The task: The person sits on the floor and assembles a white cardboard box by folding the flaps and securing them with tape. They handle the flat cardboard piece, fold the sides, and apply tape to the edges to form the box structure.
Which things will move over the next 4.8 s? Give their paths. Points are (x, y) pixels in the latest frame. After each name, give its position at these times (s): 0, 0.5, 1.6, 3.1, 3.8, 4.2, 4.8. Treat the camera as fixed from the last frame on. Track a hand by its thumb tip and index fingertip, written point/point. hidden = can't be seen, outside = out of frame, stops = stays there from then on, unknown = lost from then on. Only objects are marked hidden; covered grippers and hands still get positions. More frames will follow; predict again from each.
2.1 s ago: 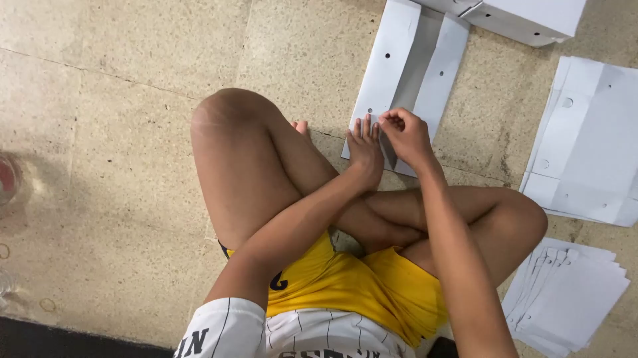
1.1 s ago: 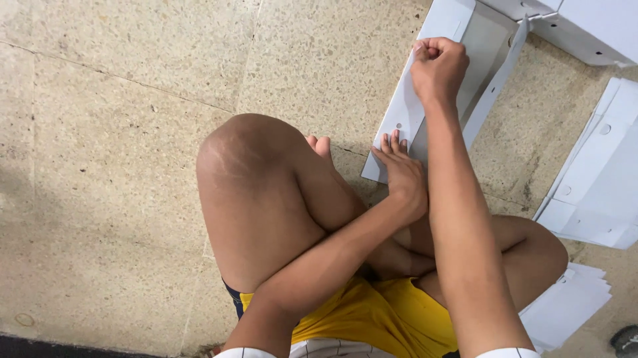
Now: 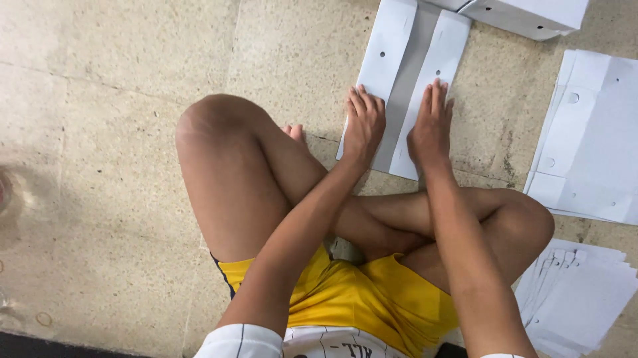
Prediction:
left hand: (372, 111)/(368, 99) (377, 70)/(377, 69) (394, 57)/(405, 16) (391, 53)/(406, 12) (384, 51)/(391, 48) (347, 122)/(376, 73) (340, 127)/(355, 106)
right hand: (427, 119)/(429, 87) (441, 68)/(439, 69) (434, 56)/(445, 21) (439, 58)/(463, 18) (438, 57)/(441, 50) (431, 141)/(443, 111) (410, 161)/(419, 139)

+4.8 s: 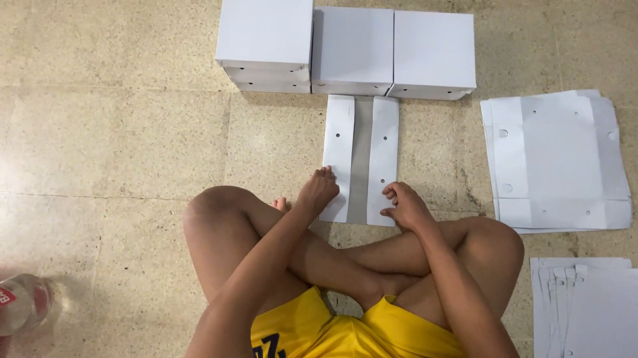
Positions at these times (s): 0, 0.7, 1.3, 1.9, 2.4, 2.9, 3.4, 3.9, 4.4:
white and grey cardboard box blank: (361, 159) (359, 170) (361, 162) (359, 157) (356, 151) (355, 148) (357, 157) (356, 160) (356, 143)
left hand: (323, 196)/(332, 178) (324, 214)/(339, 209) (306, 208)/(309, 203) (308, 206)/(307, 200) (309, 188)/(313, 183) (308, 180)/(313, 162) (321, 191)/(320, 193) (323, 218)/(320, 198) (326, 192)/(320, 179)
right hand: (383, 214)/(386, 194) (368, 225)/(370, 205) (417, 223)/(414, 210) (408, 224)/(405, 201) (405, 216)/(405, 204) (406, 188)/(420, 167) (394, 199)/(398, 199) (370, 236)/(398, 195) (376, 189)/(395, 203)

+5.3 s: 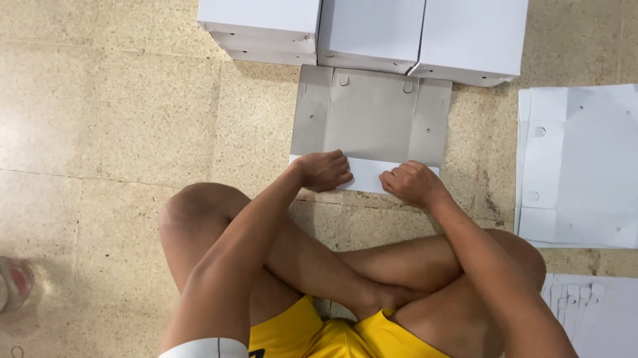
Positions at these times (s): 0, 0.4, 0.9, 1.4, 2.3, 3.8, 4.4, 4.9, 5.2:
white and grey cardboard box blank: (370, 129) (371, 128) (371, 127) (365, 153) (369, 155) (369, 160) (366, 178) (364, 177) (362, 175)
left hand: (334, 183)/(342, 175) (341, 183)/(364, 177) (350, 169)/(374, 149) (350, 192)/(359, 163) (304, 146)/(341, 80) (342, 115)/(358, 87) (315, 158)/(341, 132) (329, 165)/(346, 145) (326, 160)/(345, 144)
right hand: (381, 180)/(395, 182) (379, 174)/(382, 168) (380, 161)/(378, 132) (399, 169)/(398, 147) (420, 171)/(429, 88) (421, 162)/(412, 100) (421, 168)/(398, 139) (382, 177)/(372, 147) (373, 168)/(372, 144)

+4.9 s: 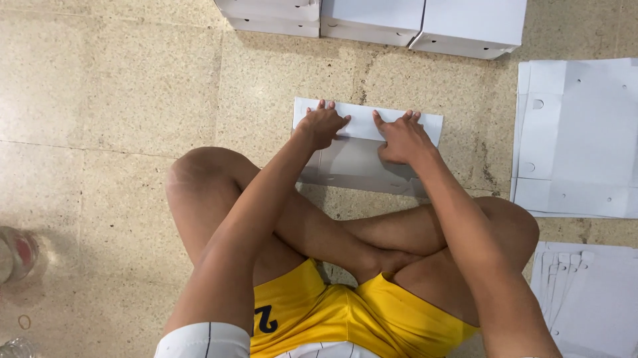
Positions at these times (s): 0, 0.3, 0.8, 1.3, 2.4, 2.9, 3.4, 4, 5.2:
white and grey cardboard box blank: (365, 149) (363, 147) (365, 154) (364, 148) (360, 150) (360, 151) (373, 148) (366, 123) (350, 113)
left hand: (330, 138)/(347, 118) (327, 133)/(346, 116) (305, 109)/(311, 81) (316, 125)/(324, 103) (328, 110)/(302, 95) (311, 111)/(290, 127) (337, 187)/(333, 134) (329, 175)/(340, 165) (357, 187)/(363, 176)
right hand: (383, 147)/(374, 118) (375, 138)/(374, 115) (444, 146)/(458, 121) (431, 142)/(448, 114) (422, 127)/(440, 107) (408, 165)/(431, 141) (380, 209)/(415, 146) (402, 174)/(391, 167) (368, 169)/(366, 170)

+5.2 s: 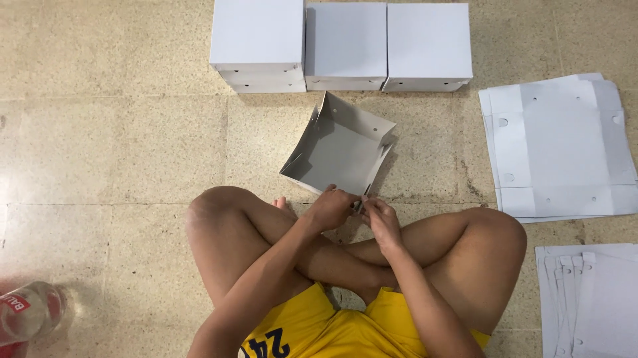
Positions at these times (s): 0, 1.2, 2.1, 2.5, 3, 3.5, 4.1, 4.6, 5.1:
white and grey cardboard box blank: (339, 149) (336, 153) (335, 155) (334, 153) (333, 152) (332, 152) (328, 151) (329, 157) (331, 155)
left hand: (355, 212)/(359, 203) (350, 202)/(353, 199) (348, 203)/(351, 204) (349, 201)/(349, 202) (352, 200)/(351, 201) (346, 197)/(340, 200) (354, 209)/(352, 199) (345, 217)/(353, 211) (343, 205)/(342, 193)
right hand: (360, 194)/(360, 197) (361, 204)/(357, 213) (355, 210)/(356, 212) (359, 207)/(360, 209) (358, 209)/(359, 213) (373, 209)/(372, 212) (363, 196)/(361, 196) (369, 195)/(387, 187) (387, 186)/(397, 174)

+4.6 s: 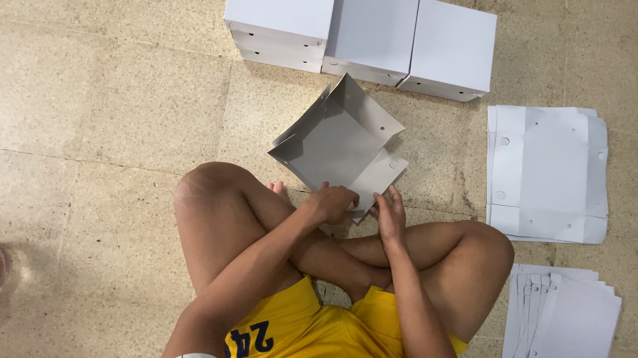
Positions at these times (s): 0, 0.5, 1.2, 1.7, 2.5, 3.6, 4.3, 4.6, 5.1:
white and grey cardboard box blank: (337, 147) (339, 145) (354, 136) (357, 157) (363, 160) (349, 159) (334, 153) stops
left hand: (344, 212)/(352, 206) (343, 198)/(343, 187) (321, 127)/(285, 103) (355, 185)/(321, 130) (327, 194)/(331, 187) (358, 226)/(355, 224) (345, 220)/(347, 218) (350, 213)/(345, 218) (350, 207)/(348, 212)
right hand: (375, 194)/(391, 188) (393, 186)/(403, 176) (412, 137)/(418, 127) (370, 205)/(411, 143) (389, 202)/(386, 197) (374, 209)/(366, 199) (358, 209)/(352, 209) (362, 204)/(354, 209) (361, 204)/(352, 211)

